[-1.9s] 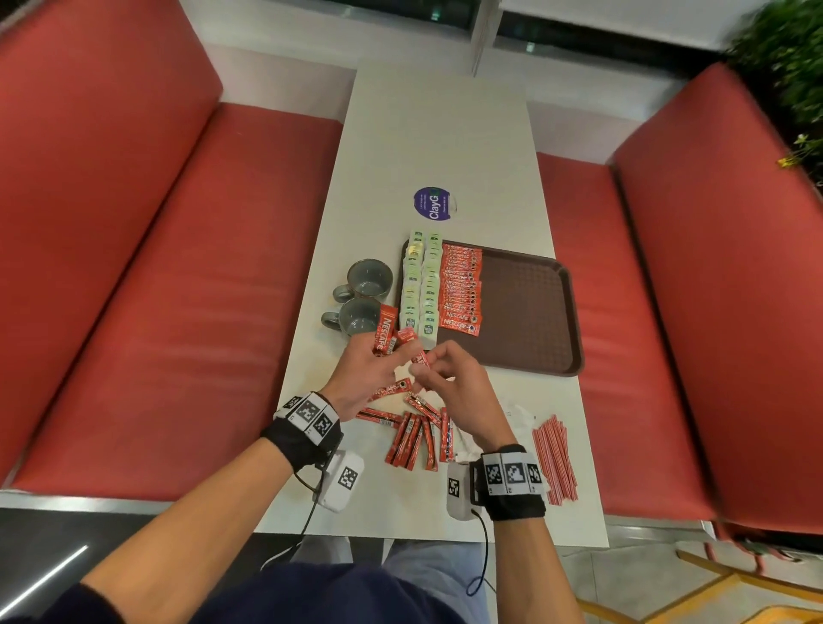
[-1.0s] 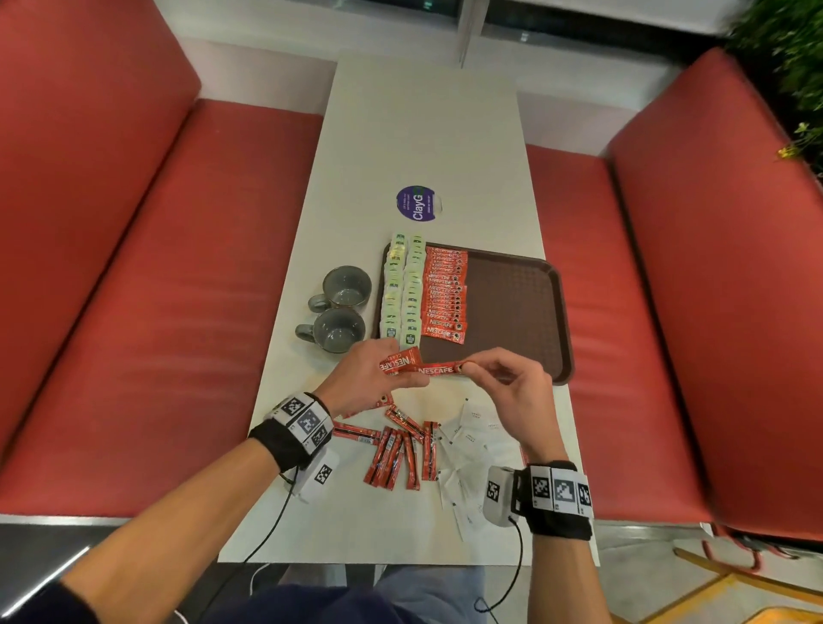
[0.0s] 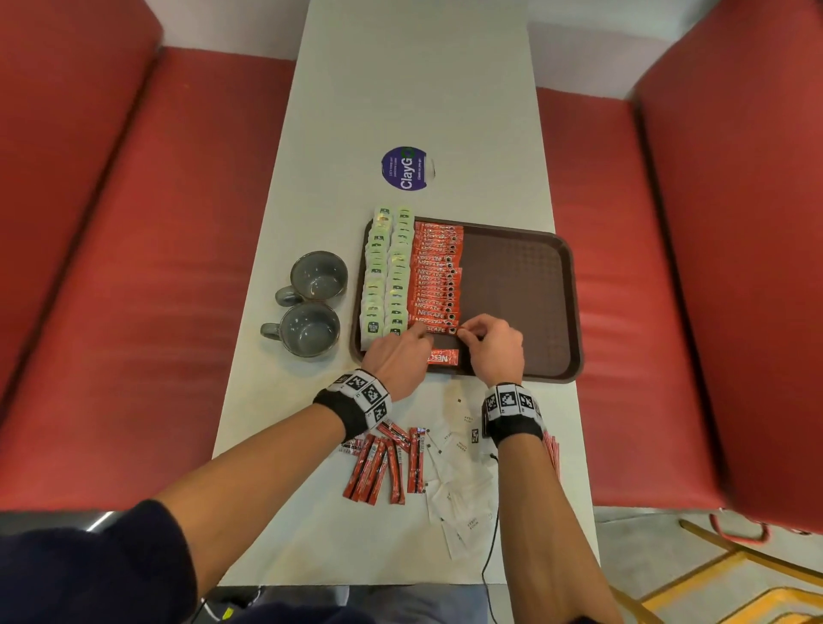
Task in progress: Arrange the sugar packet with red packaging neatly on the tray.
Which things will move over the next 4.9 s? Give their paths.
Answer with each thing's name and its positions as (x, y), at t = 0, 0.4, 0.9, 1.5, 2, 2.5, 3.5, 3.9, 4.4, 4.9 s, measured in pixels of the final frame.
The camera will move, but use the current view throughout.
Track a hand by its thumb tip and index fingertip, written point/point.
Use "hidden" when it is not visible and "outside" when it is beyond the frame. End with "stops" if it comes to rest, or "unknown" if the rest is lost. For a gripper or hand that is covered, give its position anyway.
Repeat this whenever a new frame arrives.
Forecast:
red Nescafe sachet: (440, 356) (440, 348) (438, 349) (414, 369) (405, 387) (403, 336) (435, 334) (435, 329) (434, 332) (430, 343)
red Nescafe sachet: hidden hidden hidden hidden (384, 369) (390, 343) (428, 359) (428, 348) stops
left hand: (419, 350)/(424, 340) (418, 348)/(422, 337) (419, 348)/(422, 332) (436, 368)/(426, 354) (423, 384)/(410, 374) (422, 340)/(415, 338) (416, 353)/(426, 344) (416, 347)/(423, 338) (419, 346)/(422, 334) (435, 357)/(435, 342)
right hand: (461, 329)/(462, 332) (455, 330)/(464, 326) (456, 330)/(468, 329) (438, 352)/(438, 354) (427, 356)/(429, 358) (430, 364)/(433, 355) (466, 337)/(459, 335) (451, 337)/(464, 330) (451, 339)/(467, 333) (451, 318)/(449, 331)

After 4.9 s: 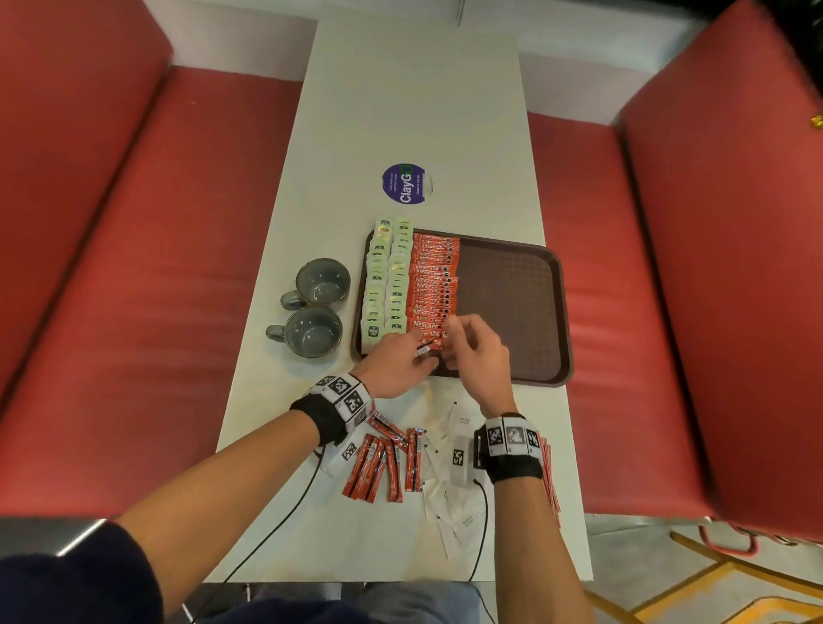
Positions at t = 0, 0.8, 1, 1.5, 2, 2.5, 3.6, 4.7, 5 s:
red Nescafe sachet: (430, 346) (419, 354) (425, 361) (425, 379) (403, 353) (415, 358) (431, 344) stops
bunch of red Nescafe sachets: (383, 463) (383, 463) (383, 463) (383, 463) (383, 463) (383, 463) (383, 463) (365, 450) (347, 433)
left hand: (433, 359)/(433, 345) (428, 370)/(430, 338) (424, 367)/(428, 354) (429, 395)/(426, 388) (423, 372)/(425, 360) (424, 357)/(428, 358) (431, 362)/(422, 351) (337, 424)/(331, 399) (314, 423)/(316, 412)
right hand: (448, 320)/(446, 333) (439, 363)/(448, 360) (431, 369)/(448, 356) (427, 371)/(448, 352) (434, 372)/(434, 364) (444, 371)/(445, 370) (448, 345)/(459, 344) (352, 472)/(399, 428) (373, 466)/(379, 435)

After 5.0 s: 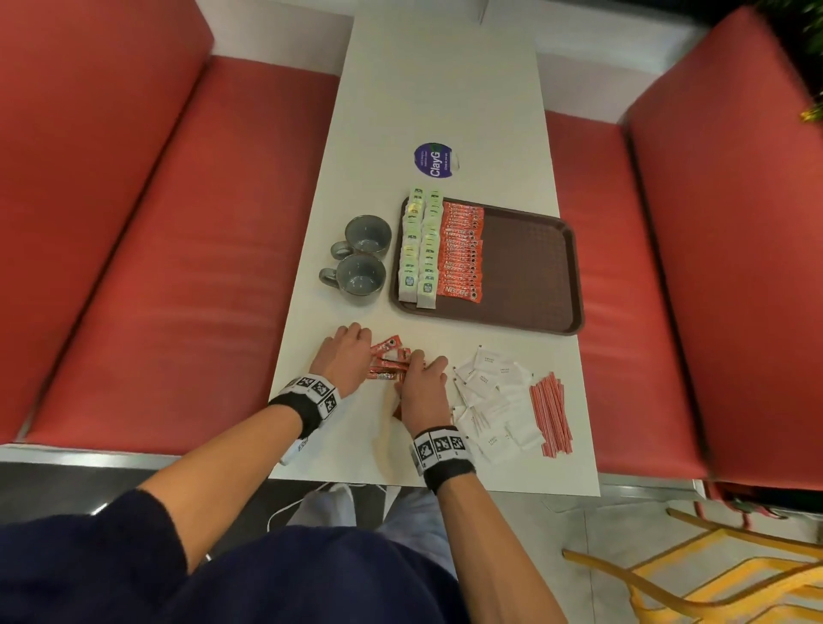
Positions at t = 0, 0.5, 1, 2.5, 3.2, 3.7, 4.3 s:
bunch of red Nescafe sachets: (388, 363) (387, 358) (379, 345) (418, 339) (419, 324) (411, 315) (424, 295)
red Nescafe sachet: hidden hidden hidden (451, 344) (444, 328) (457, 318) (451, 287)
left hand: (359, 355)/(359, 347) (368, 374)/(360, 357) (361, 369)/(358, 345) (447, 339)/(432, 355) (436, 335)/(428, 312) (447, 331)/(436, 328) (454, 307)/(449, 299)
right hand: (409, 393)/(415, 367) (419, 374)/(423, 355) (421, 368)/(434, 348) (461, 318)/(468, 291) (464, 325)/(460, 324) (475, 316)/(491, 308) (456, 323)/(456, 316)

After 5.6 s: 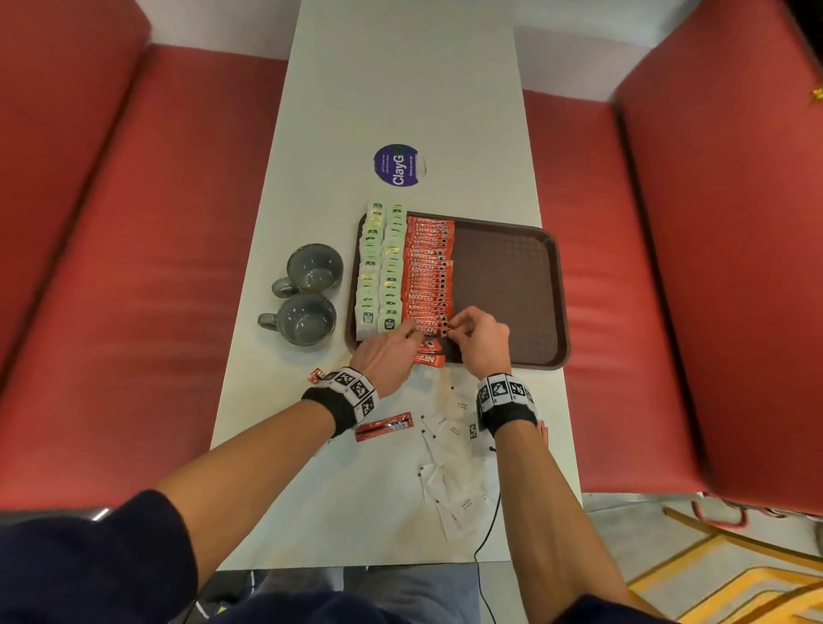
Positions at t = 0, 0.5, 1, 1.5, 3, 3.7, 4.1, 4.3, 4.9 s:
bunch of red Nescafe sachets: (426, 355) (425, 352) (331, 388) (342, 397) (357, 344) (419, 363) (424, 361) (423, 358) (420, 356)
red Nescafe sachet: hidden hidden hidden hidden (412, 370) (427, 335) stops
left hand: (407, 352)/(414, 336) (407, 349)/(412, 335) (321, 397)/(333, 374) (327, 407)/(322, 392) (390, 351)/(388, 331) (402, 365)/(407, 356) (407, 358)/(417, 341) (407, 355)/(415, 337) (400, 354)/(409, 337)
right hand: (451, 333)/(452, 329) (445, 333)/(457, 329) (383, 427)/(382, 403) (381, 418)/(387, 408) (420, 377)/(424, 368) (455, 342)/(448, 341) (452, 335)/(450, 333) (450, 335)/(452, 329) (450, 341)/(462, 330)

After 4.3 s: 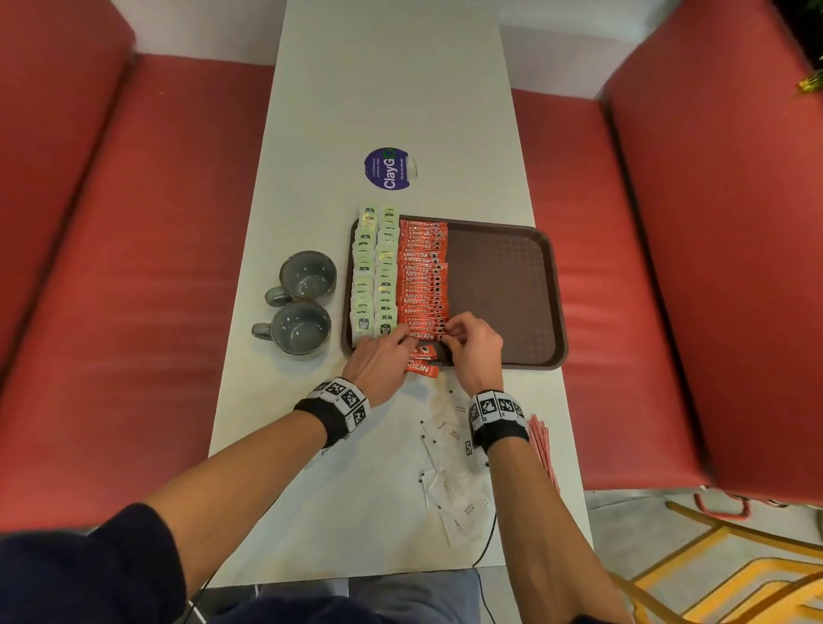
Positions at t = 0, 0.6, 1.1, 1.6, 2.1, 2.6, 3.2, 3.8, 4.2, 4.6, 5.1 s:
bunch of red Nescafe sachets: (420, 363) (417, 361) (415, 365) (404, 377) (380, 340) (394, 356) (373, 345) (377, 361) (379, 365) (385, 377) (383, 380)
red Nescafe sachet: hidden hidden (413, 349) (411, 352) (441, 342) (426, 366) (422, 348) stops
left hand: (404, 360)/(412, 342) (397, 359)/(406, 342) (396, 369)/(401, 345) (386, 374)/(389, 350) (403, 338)/(394, 342) (421, 368)/(417, 346) (396, 349)/(380, 349) (397, 368)/(391, 353) (397, 364)/(399, 375) (402, 382)/(402, 369) (399, 385)/(390, 379)
right hand: (447, 338)/(448, 333) (447, 345)/(458, 333) (421, 344)/(423, 350) (433, 342)/(438, 351) (470, 340)/(478, 332) (424, 375)/(427, 370) (438, 359)/(436, 349) (425, 347)/(429, 341) (421, 342)/(428, 336) (393, 356)/(398, 358) (415, 366)/(410, 359)

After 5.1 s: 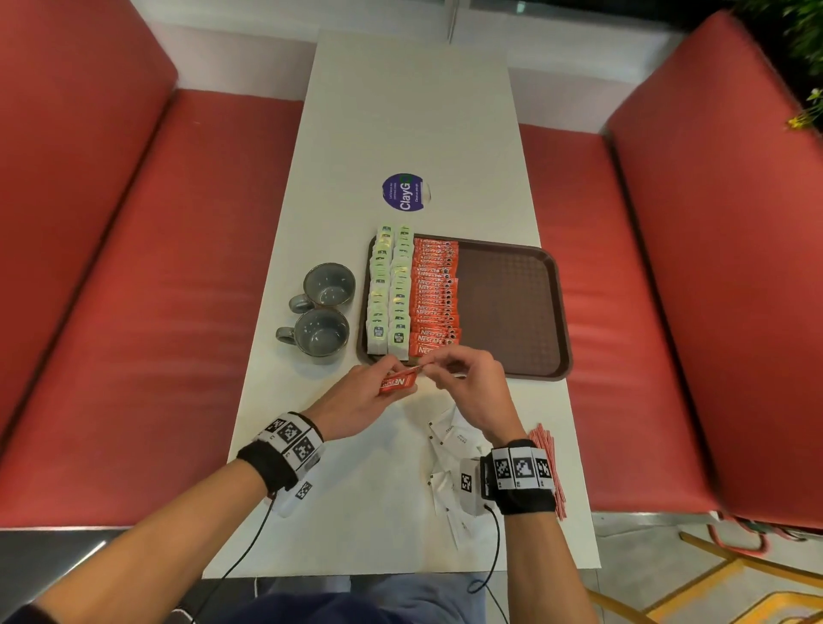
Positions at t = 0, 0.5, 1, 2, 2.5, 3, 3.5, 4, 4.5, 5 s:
bunch of red Nescafe sachets: (397, 381) (376, 344) (385, 357) (387, 345) (437, 386) stops
red Nescafe sachet: (411, 369) (429, 357) (417, 347) (468, 357) (439, 359) (437, 353) stops
left hand: (412, 386)/(403, 380) (408, 350)/(405, 345) (424, 371)/(407, 374) (400, 340)/(393, 367) (420, 377)/(428, 366) (416, 374)/(428, 359) (414, 371)/(425, 356) (416, 372)/(425, 356) stops
right hand: (427, 368)/(423, 361) (454, 354)/(450, 354) (429, 359)/(429, 359) (486, 362)/(481, 358) (450, 365)/(455, 355) (455, 355)/(454, 333) (449, 324)/(453, 329) (441, 337)/(440, 328) (451, 357)/(453, 351) (457, 355)/(462, 351)

